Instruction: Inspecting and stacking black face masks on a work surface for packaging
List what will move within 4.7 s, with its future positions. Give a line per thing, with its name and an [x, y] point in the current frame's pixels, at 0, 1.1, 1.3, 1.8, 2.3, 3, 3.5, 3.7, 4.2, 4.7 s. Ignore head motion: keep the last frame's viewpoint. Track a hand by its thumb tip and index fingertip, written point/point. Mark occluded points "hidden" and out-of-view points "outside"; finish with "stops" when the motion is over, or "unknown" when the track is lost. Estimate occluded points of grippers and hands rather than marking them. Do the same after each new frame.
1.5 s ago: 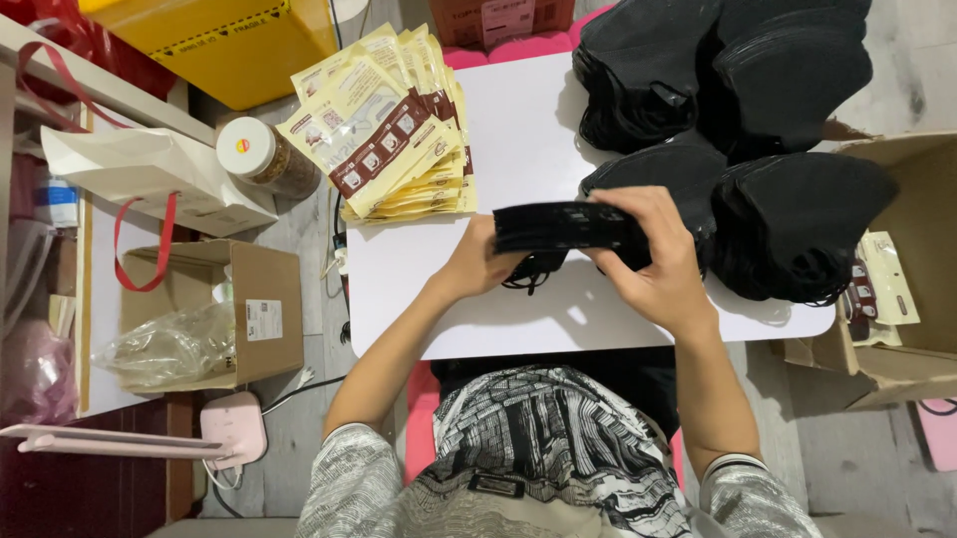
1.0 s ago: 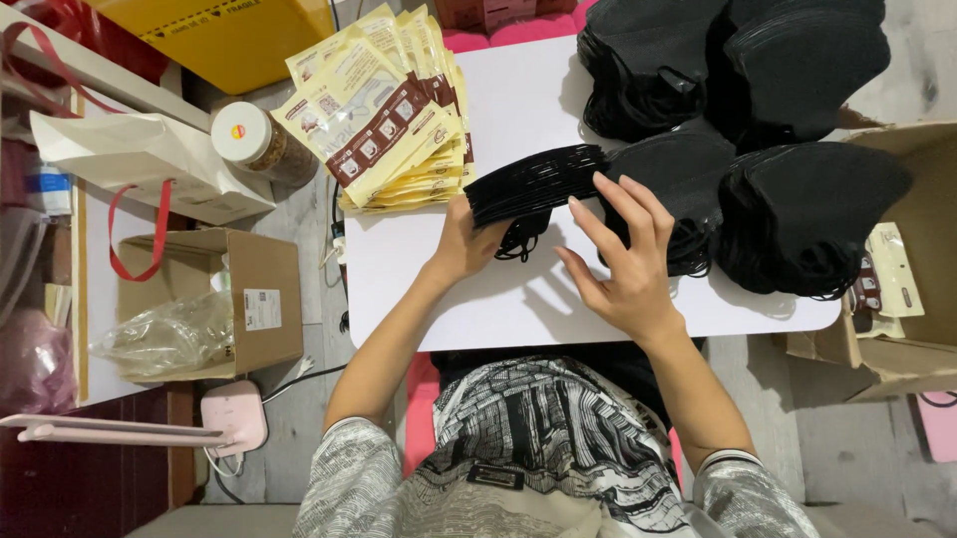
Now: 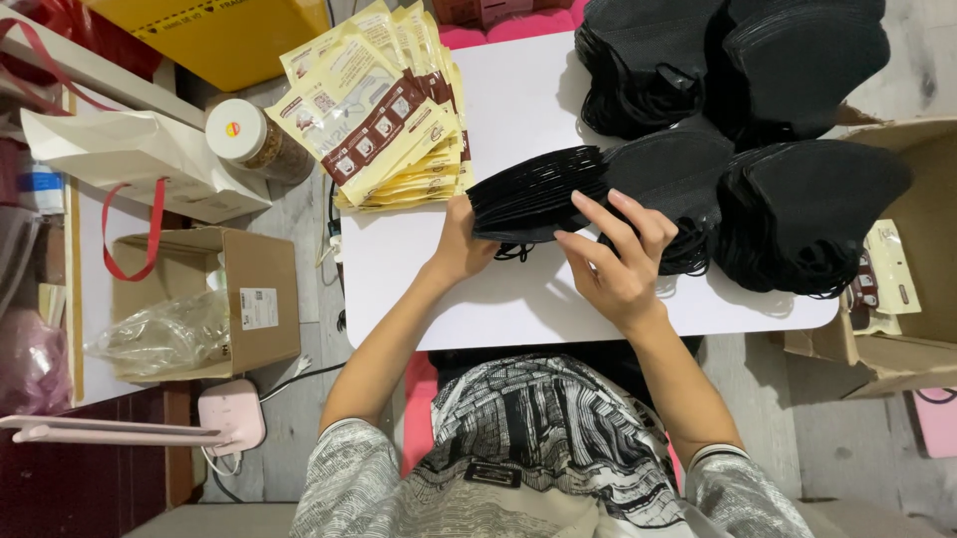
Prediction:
left hand: [504, 230]/[495, 224] [519, 218]/[503, 219] [517, 221]/[500, 217] [506, 226]/[496, 219] [508, 223]/[497, 213] [514, 212]/[496, 220] [514, 216]/[500, 215] [517, 216]/[507, 208] [503, 232]/[529, 168] [494, 241]/[527, 166]
right hand: [559, 229]/[558, 239] [564, 227]/[576, 214] [565, 223]/[579, 192] [564, 218]/[565, 206] [563, 219]/[560, 222] [559, 220]/[557, 220] [556, 222]/[550, 230] [562, 223]/[550, 232] [553, 216]/[565, 185] [556, 221]/[557, 214]

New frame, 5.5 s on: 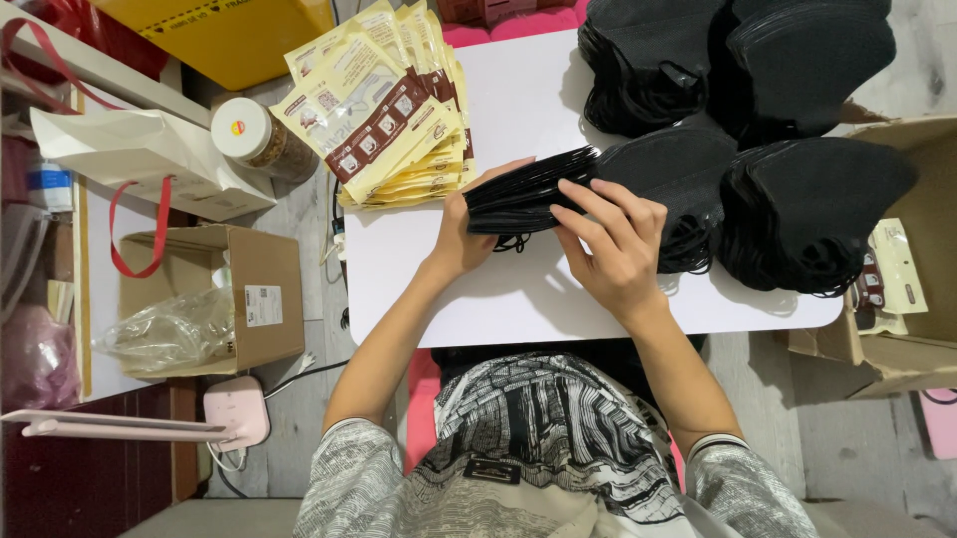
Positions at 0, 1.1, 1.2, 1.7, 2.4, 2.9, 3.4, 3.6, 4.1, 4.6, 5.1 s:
stack of black face masks: [531, 194] [530, 195] [531, 195] [528, 195] [530, 200] [539, 224] [535, 307] [527, 302] [524, 277] stops
left hand: [513, 208]/[530, 163] [513, 211]/[531, 162] [516, 207]/[530, 163] [517, 206]/[529, 162] [510, 229]/[533, 164] [534, 247]/[541, 232] [519, 348]/[520, 288] [529, 322]/[519, 287] [542, 301]/[522, 262] [535, 300]/[527, 265] [533, 294]/[525, 266]
right hand: [554, 211]/[552, 209] [554, 211]/[561, 193] [552, 210]/[558, 194] [551, 211]/[558, 196] [555, 208]/[569, 174] [548, 242]/[610, 164] [528, 327]/[537, 295] [524, 321]/[517, 288] [516, 299]/[531, 221] [530, 301]/[527, 236] [536, 291]/[534, 258]

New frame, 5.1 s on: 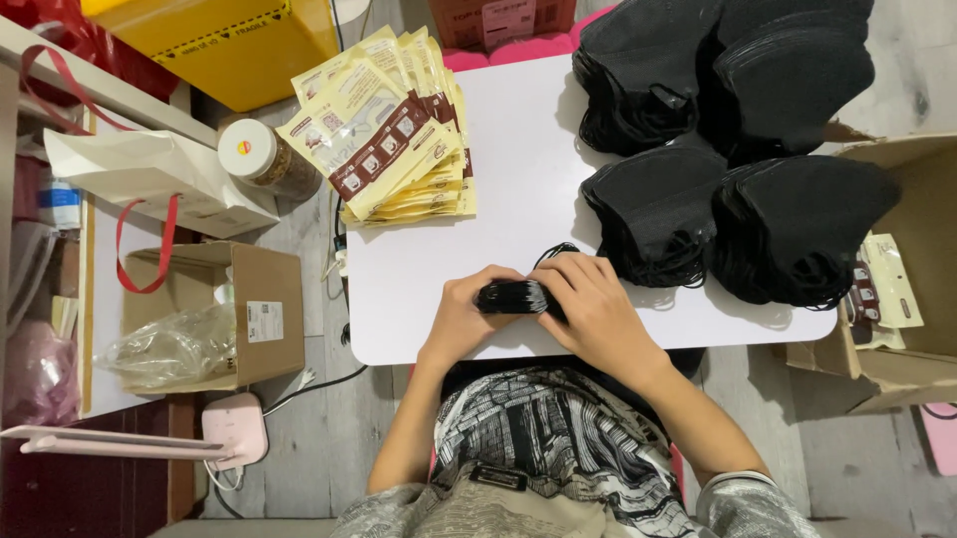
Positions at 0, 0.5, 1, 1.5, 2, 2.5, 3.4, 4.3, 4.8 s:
stack of black face masks: [519, 297] [523, 293] [537, 286] [536, 284] [549, 279] [564, 241] [552, 204] [552, 202] [541, 199]
left hand: [531, 310]/[524, 283] [532, 311]/[525, 284] [523, 305]/[507, 262] [516, 291]/[499, 257] [556, 322]/[566, 292] [547, 266]/[563, 239] [553, 238]/[561, 207] [506, 259]/[565, 233] [527, 220]/[516, 226]
right hand: [534, 307]/[532, 275] [531, 307]/[527, 271] [553, 294]/[575, 262] [558, 290]/[560, 256] [571, 284]/[575, 253] [583, 261]/[584, 206] [569, 211]/[564, 172] [563, 214]/[567, 172] [568, 217]/[596, 161]

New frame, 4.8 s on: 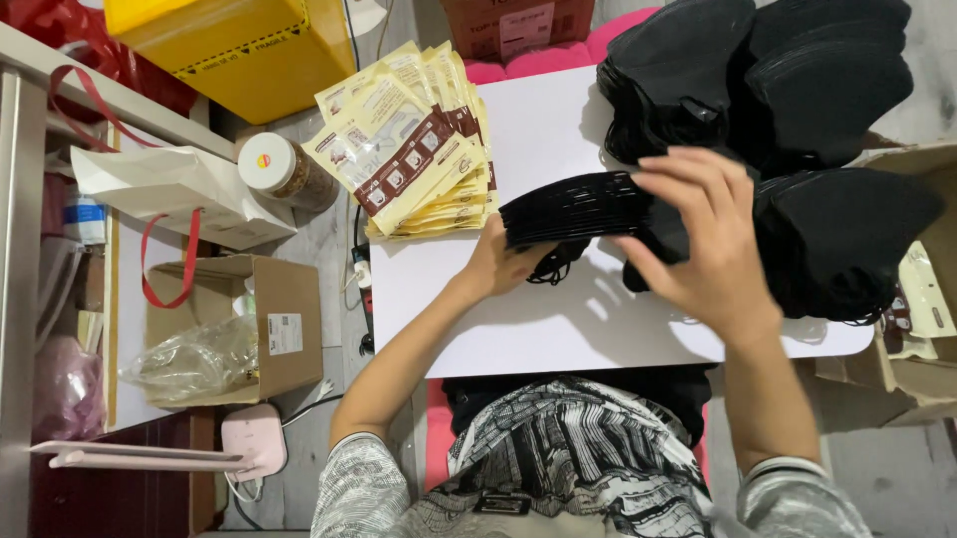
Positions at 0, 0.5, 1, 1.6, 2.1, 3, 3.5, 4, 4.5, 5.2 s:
stack of black face masks: [576, 212] [563, 205] [560, 206] [559, 210] [560, 213] [554, 212] stops
left hand: [558, 232]/[546, 238] [537, 243]/[523, 244] [531, 242]/[520, 238] [526, 247]/[513, 239] [528, 241]/[507, 251] [527, 241]/[504, 250] [526, 239]/[504, 248] [522, 245]/[504, 249] [522, 247]/[503, 247] [531, 240]/[503, 245]
right hand: [609, 232]/[640, 175] [589, 254]/[607, 235] [585, 247]/[584, 245] [586, 249]/[588, 266] [587, 253]/[601, 208] [581, 243]/[584, 249] [583, 246]/[597, 201] [581, 246]/[590, 230] stops

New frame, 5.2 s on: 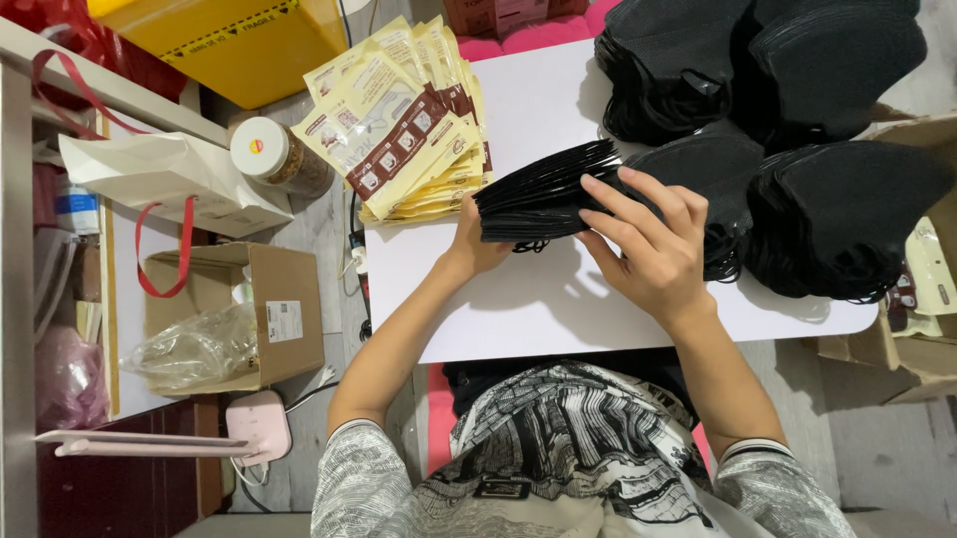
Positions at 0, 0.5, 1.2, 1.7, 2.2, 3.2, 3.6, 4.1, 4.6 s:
stack of black face masks: [547, 196] [550, 202] [548, 204] [550, 208] [565, 223] [577, 321] [555, 298] stops
left hand: [527, 222]/[499, 228] [545, 205]/[534, 210] [541, 222]/[557, 182] [553, 212]/[560, 178] [562, 228]/[573, 188] [548, 367]/[554, 297] [559, 318]/[543, 282] [561, 307]/[547, 273] [559, 306]/[553, 277]
right hand: [579, 224]/[583, 216] [582, 212]/[588, 182] [581, 212]/[581, 207] [583, 212]/[593, 178] [581, 231]/[597, 213] [567, 332]/[577, 312] [559, 314]/[562, 258] [559, 309]/[549, 240] [575, 310]/[555, 249]

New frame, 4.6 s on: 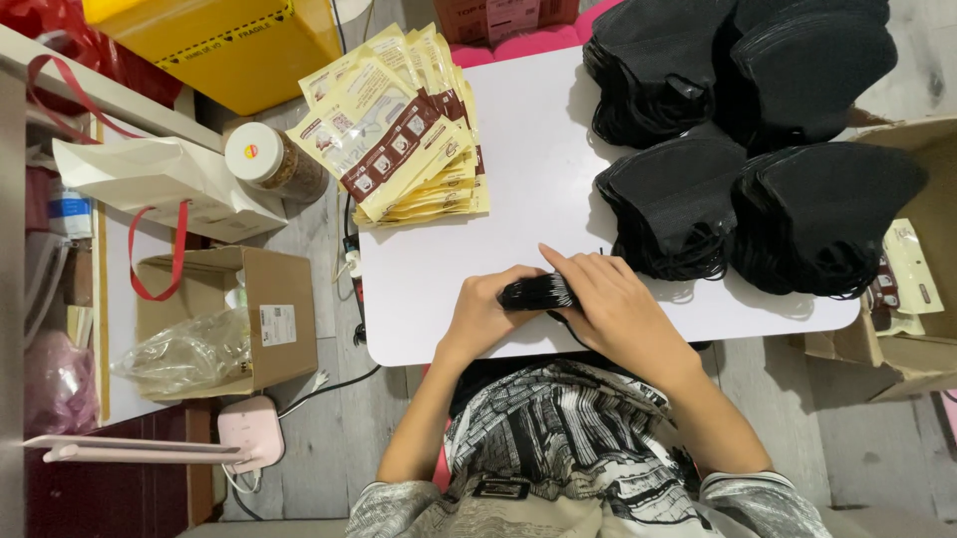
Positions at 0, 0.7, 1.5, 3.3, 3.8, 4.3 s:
stack of black face masks: [540, 293] [553, 319] [553, 306] [563, 286] [562, 288] [552, 310]
yellow and brown mask packaging bag: [375, 138] [375, 138] [375, 138] [392, 148] [381, 141] [428, 146]
left hand: [550, 306]/[543, 277] [563, 345]/[548, 300] [554, 316]/[530, 291] [425, 198]/[409, 162] [395, 203]/[413, 172] [454, 223]/[467, 219]
right hand: [565, 310]/[545, 249] [559, 341]/[566, 314] [551, 333]/[574, 301] [547, 286]/[571, 302] [545, 288]/[572, 302] [544, 322]/[549, 294]

